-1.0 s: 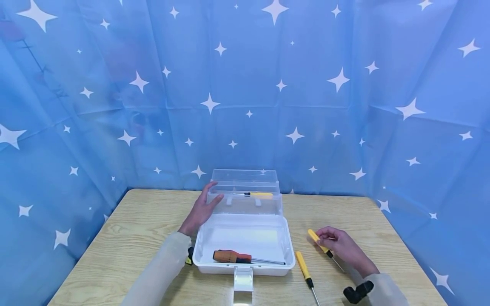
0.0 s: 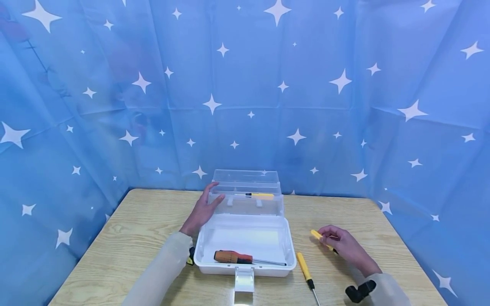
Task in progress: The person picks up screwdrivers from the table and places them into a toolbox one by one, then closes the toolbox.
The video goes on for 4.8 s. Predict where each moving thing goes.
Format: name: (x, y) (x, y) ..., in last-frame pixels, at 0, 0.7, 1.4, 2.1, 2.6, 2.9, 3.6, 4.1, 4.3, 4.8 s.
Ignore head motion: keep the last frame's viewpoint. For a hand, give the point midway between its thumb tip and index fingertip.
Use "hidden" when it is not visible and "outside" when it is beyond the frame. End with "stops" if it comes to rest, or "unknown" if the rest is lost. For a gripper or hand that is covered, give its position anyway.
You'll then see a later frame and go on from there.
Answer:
yellow-handled screwdriver: (325, 242) (323, 236) (318, 227) (311, 218) (305, 211) (300, 208) (290, 200) (282, 193) (279, 189) (273, 184)
right hand: (325, 236) (323, 229) (319, 222) (313, 214) (307, 208) (302, 206) (293, 198) (285, 191) (282, 187) (275, 183)

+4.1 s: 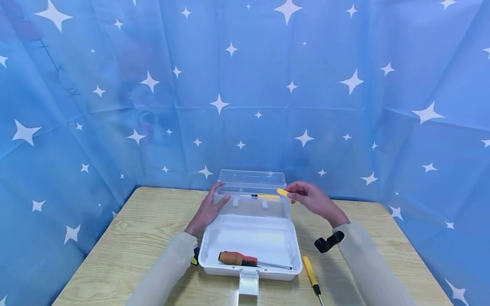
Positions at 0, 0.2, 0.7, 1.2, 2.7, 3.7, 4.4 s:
yellow-handled screwdriver: (289, 195) (286, 191) (279, 186) (271, 183) (255, 185) (253, 189) (253, 190)
right hand: (292, 193) (289, 189) (282, 185) (274, 182) (258, 184) (256, 189) (256, 189)

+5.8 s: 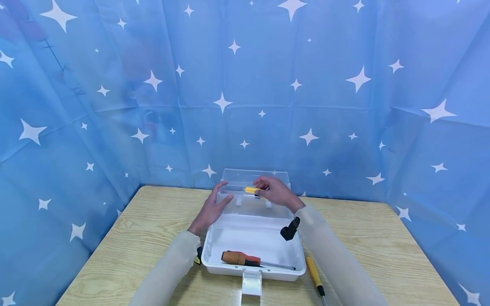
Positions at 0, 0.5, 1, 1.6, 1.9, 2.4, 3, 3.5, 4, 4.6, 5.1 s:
right hand: (259, 190) (260, 188) (263, 188) (265, 187) (268, 187) (275, 187) (285, 190) (294, 195) (303, 202) (315, 215) (318, 228)

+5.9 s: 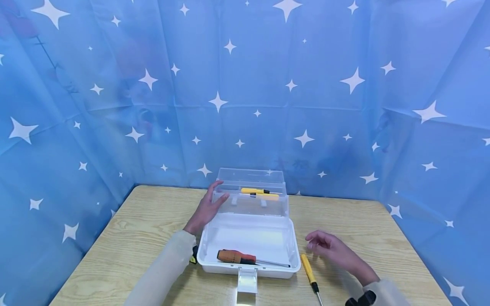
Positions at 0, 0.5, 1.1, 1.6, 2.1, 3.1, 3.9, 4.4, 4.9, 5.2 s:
yellow-handled screwdriver: (311, 276) (311, 276) (312, 276) (312, 277) (312, 275) (314, 273) (314, 271) (315, 271) (315, 265) (317, 261)
right hand: (314, 244) (311, 250) (308, 254) (307, 253) (308, 253) (310, 251) (310, 249) (311, 247) (314, 241) (316, 236)

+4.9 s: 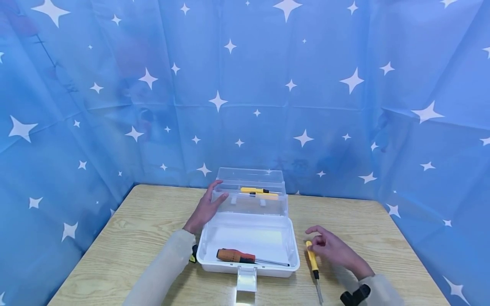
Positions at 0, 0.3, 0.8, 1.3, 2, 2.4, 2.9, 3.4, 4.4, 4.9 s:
yellow-handled screwdriver: (314, 264) (316, 260) (318, 251) (322, 242) (319, 236) (316, 230) (312, 219) (304, 210) (286, 196) (281, 190)
right hand: (313, 240) (315, 235) (315, 228) (315, 226) (313, 225) (312, 220) (310, 213) (307, 207) (291, 194) (285, 188)

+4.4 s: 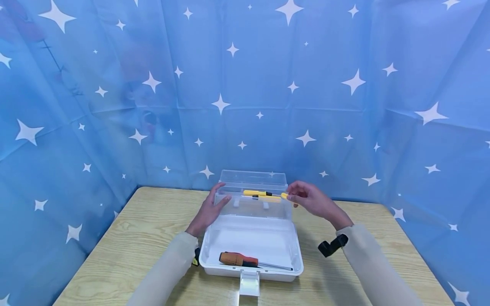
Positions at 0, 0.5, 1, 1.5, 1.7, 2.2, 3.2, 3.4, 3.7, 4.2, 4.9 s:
yellow-handled screwdriver: (289, 198) (284, 192) (276, 188) (264, 186) (262, 185) (254, 184) (248, 186) (248, 187) stops
right hand: (293, 196) (287, 190) (279, 185) (268, 182) (265, 182) (259, 181) (252, 185) stops

